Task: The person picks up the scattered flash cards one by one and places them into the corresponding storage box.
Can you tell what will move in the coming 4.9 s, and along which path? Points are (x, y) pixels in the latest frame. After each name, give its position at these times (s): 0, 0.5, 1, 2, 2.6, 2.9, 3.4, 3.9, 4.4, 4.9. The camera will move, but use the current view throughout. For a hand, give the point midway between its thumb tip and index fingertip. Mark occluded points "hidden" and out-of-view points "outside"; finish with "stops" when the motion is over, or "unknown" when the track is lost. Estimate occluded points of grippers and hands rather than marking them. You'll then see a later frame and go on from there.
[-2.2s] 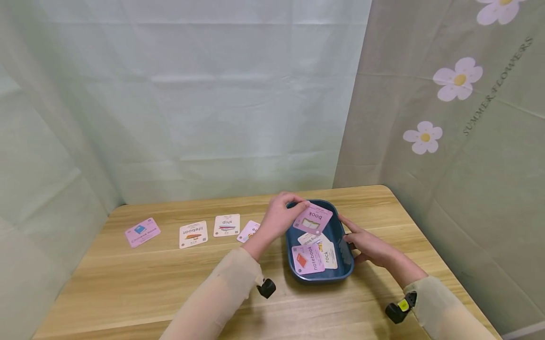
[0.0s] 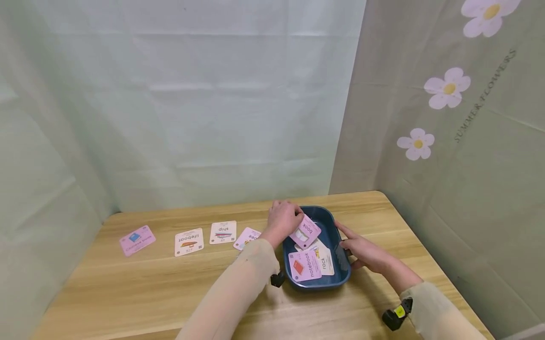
left hand: (293, 215) (294, 212) (295, 203) (287, 197) (279, 197) (274, 197) (264, 199) (253, 202) (242, 209) (240, 213)

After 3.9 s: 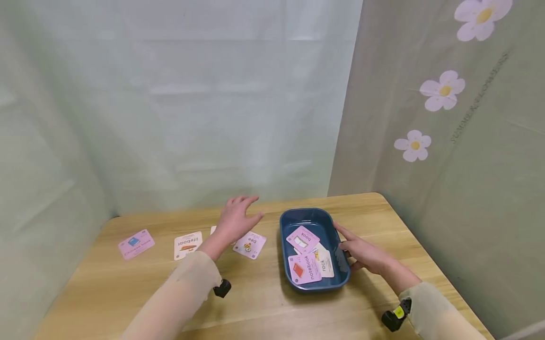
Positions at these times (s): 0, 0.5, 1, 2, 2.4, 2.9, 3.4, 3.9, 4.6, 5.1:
left hand: (252, 204) (241, 212) (239, 216) (235, 223) (236, 231) (236, 238) (236, 239) (238, 240) stops

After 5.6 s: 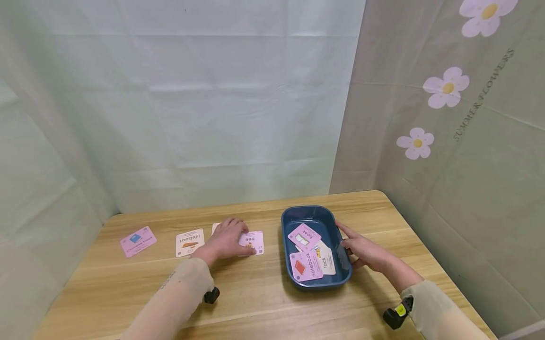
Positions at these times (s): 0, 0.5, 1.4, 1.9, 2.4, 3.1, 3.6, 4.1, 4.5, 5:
left hand: (241, 243) (243, 242) (250, 240) (251, 241) (251, 241) (251, 240) (249, 236) (247, 234) (244, 234) (241, 231)

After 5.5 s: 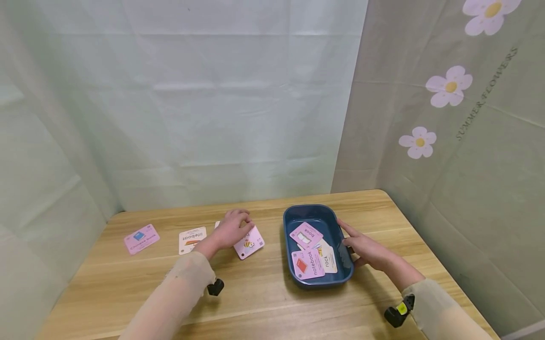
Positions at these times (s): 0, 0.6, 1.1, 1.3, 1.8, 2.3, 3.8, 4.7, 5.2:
pink "bee" flash card: (249, 243) (250, 237) (247, 234) (248, 230) (247, 226) (248, 223) (258, 216) (268, 218) (278, 220)
left hand: (243, 226) (242, 220) (239, 217) (239, 215) (236, 212) (236, 209) (243, 203) (253, 206) (263, 206)

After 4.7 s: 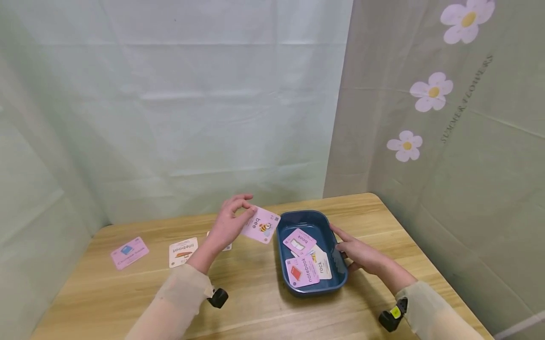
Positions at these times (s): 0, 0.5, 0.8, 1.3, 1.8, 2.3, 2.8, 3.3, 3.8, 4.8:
pink "bee" flash card: (261, 225) (271, 227) (277, 227) (286, 231) (293, 233) (298, 234) (304, 239) (308, 249) (309, 258) (314, 270)
left hand: (246, 213) (256, 213) (261, 214) (272, 217) (279, 219) (286, 221) (293, 225) (298, 234) (302, 242) (311, 254)

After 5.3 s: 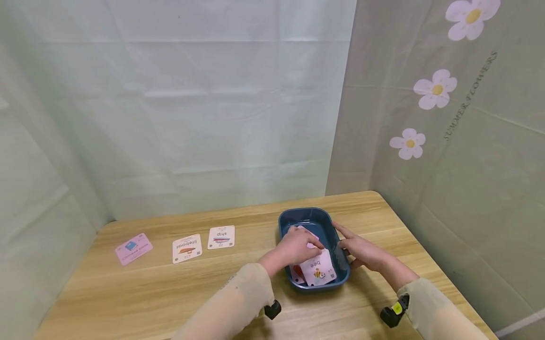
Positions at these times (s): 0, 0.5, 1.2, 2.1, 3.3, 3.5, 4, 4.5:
left hand: (313, 252) (312, 240) (305, 226) (286, 220) (250, 215) (245, 214) (229, 212) (216, 212)

